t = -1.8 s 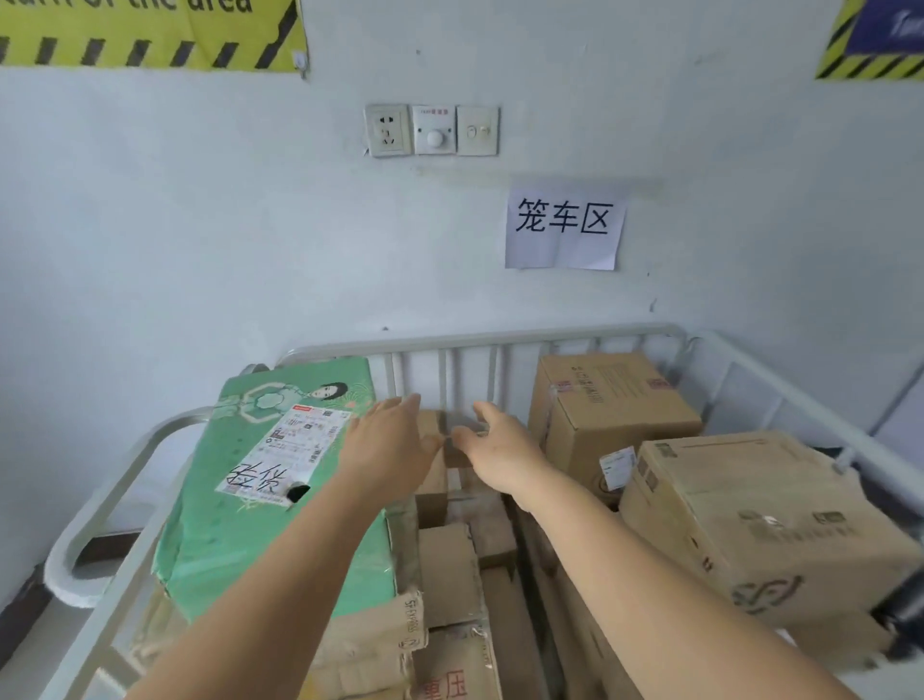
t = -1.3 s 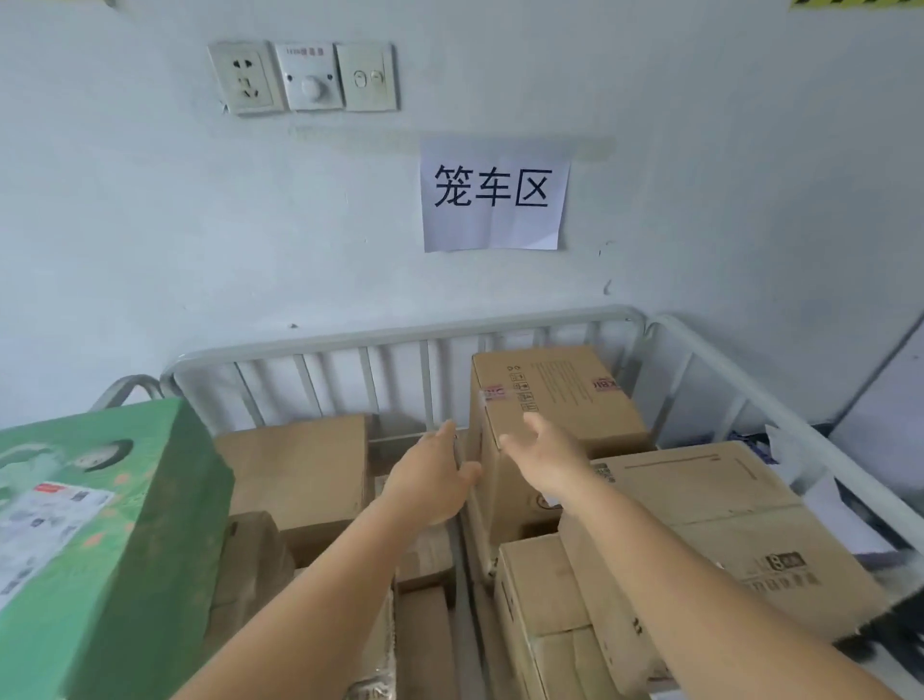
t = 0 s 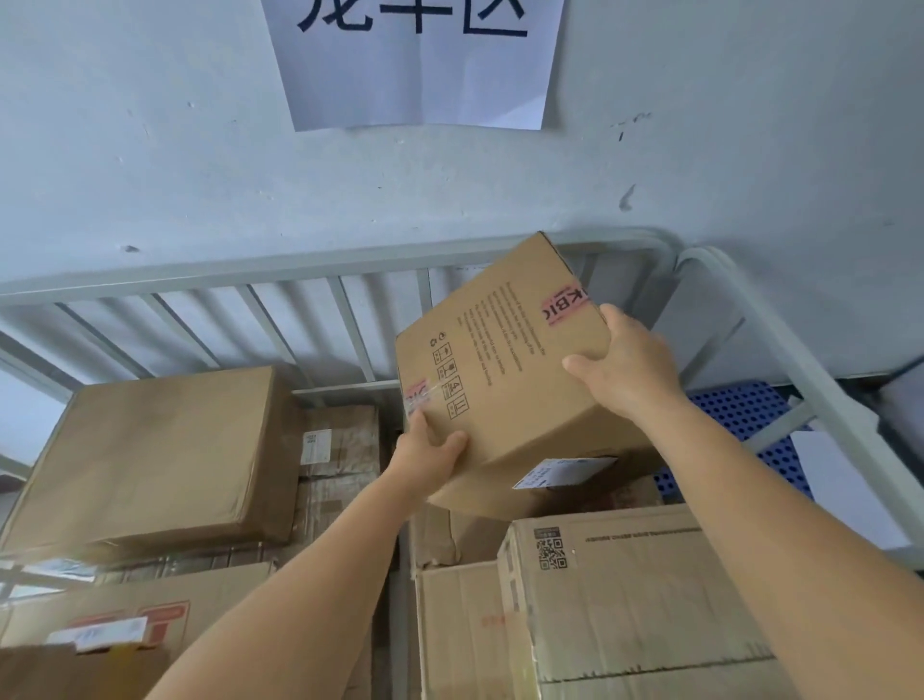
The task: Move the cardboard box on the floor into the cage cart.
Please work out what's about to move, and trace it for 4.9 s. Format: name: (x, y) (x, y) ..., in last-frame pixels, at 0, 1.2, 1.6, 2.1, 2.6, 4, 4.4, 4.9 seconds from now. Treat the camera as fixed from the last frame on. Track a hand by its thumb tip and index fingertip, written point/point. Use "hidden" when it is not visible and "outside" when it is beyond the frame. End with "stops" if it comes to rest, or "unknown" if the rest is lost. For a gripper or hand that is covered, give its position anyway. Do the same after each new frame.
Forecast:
cardboard box with pink tape: (520, 375) (468, 417) (530, 398) (574, 381) (580, 376) (591, 371) stops
SF Express cardboard box: (650, 613) (650, 613) (650, 613) (650, 613) (650, 613) (468, 631) (366, 576) (329, 498)
left hand: (462, 429)/(422, 405) (364, 434)/(377, 409) (434, 420)/(442, 391) (488, 385)/(493, 358) (530, 431)/(495, 416) (321, 640)/(314, 584) (205, 623)/(201, 588) (219, 555)/(135, 546)
right hand: (564, 354)/(584, 330) (541, 419)/(570, 410) (603, 400)/(651, 395) (661, 383)/(719, 373) (647, 418)/(711, 397) (548, 684)/(612, 617) (428, 541)/(473, 472) (381, 414)/(399, 360)

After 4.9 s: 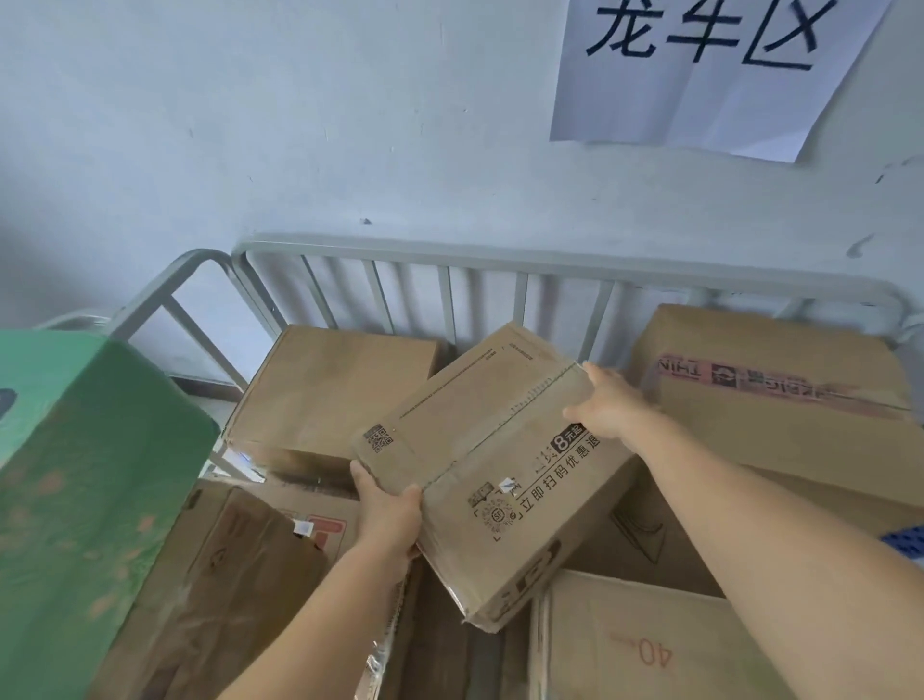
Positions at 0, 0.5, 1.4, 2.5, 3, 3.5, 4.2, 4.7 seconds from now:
green box with white label: (87, 498) (87, 498) (87, 498) (87, 498) (87, 498) (87, 498) (87, 498) (68, 504)
cardboard box with pink tape: (780, 419) (780, 419) (780, 419) (819, 419) (817, 425) (700, 370) stops
SF Express cardboard box: (494, 469) (501, 447) (516, 438) (583, 425) (580, 422) (597, 407) stops
left hand: (412, 487)/(349, 460) (454, 479)/(382, 461) (476, 461)/(403, 438) (545, 455)/(515, 422) (555, 466)/(526, 422) (534, 452)/(509, 389) outside outside
right hand: (565, 405)/(584, 361) (556, 383)/(563, 345) (500, 502)/(535, 422) (697, 431)/(736, 394) (688, 444)/(734, 403) (608, 436)/(649, 387) (36, 468)/(167, 357) outside/(59, 431)

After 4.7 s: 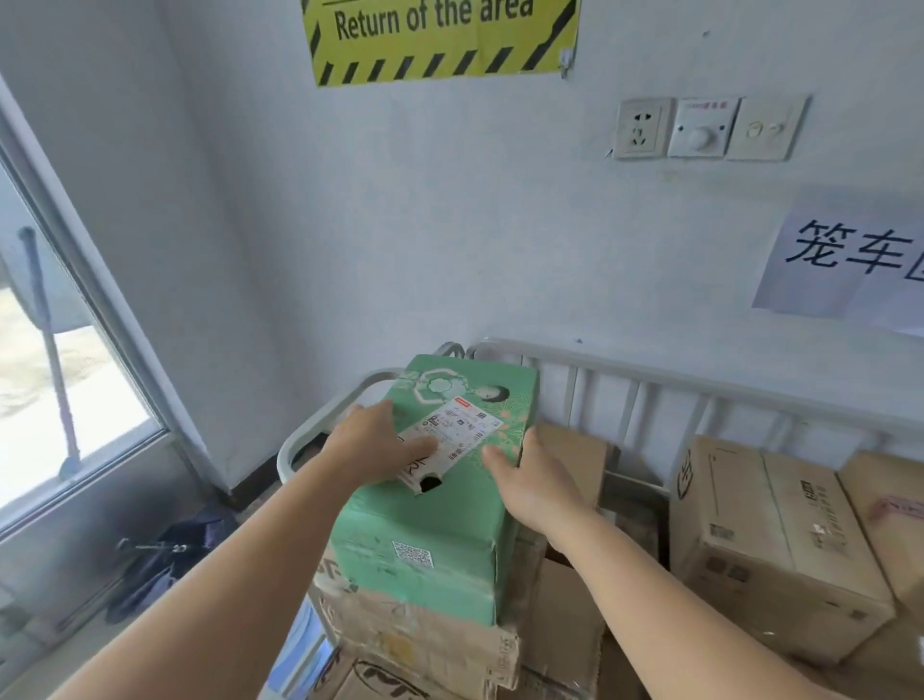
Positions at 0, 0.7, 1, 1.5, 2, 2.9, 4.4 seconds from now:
green box with white label: (440, 476) (493, 355) (495, 370) (496, 428) (493, 421) (486, 412) (486, 412)
cardboard box marked 9 with white label: (426, 618) (426, 618) (426, 618) hidden hidden (440, 559) (530, 515)
left hand: (437, 441)/(398, 415) (475, 325)/(454, 299) (470, 347)/(460, 324) (474, 408)/(468, 392) (474, 415)/(465, 405) (412, 484)/(412, 447) (478, 471)/(477, 461)
right hand: (485, 438)/(532, 414) (529, 325)/(543, 320) (518, 344)/(534, 334) (510, 409)/(534, 397) (507, 410)/(542, 405) (493, 542)/(539, 538) (561, 528)/(618, 537)

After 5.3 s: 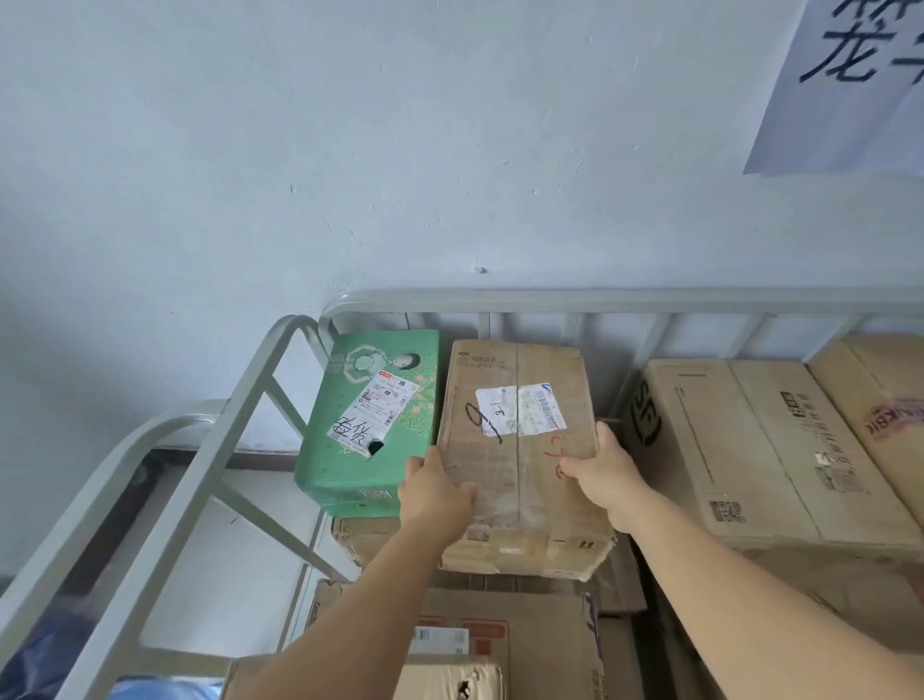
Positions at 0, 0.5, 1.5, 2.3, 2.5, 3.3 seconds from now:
cardboard box with yellow tape cross: (419, 681) (419, 681) outside outside outside (410, 688)
left hand: (467, 482)/(437, 451) (460, 535)/(426, 436) outside/(268, 658) outside outside/(292, 682) outside
right hand: (560, 462)/(568, 435) (511, 552)/(503, 453) outside/(524, 684) outside/(501, 622) outside/(577, 683) outside/(418, 698)

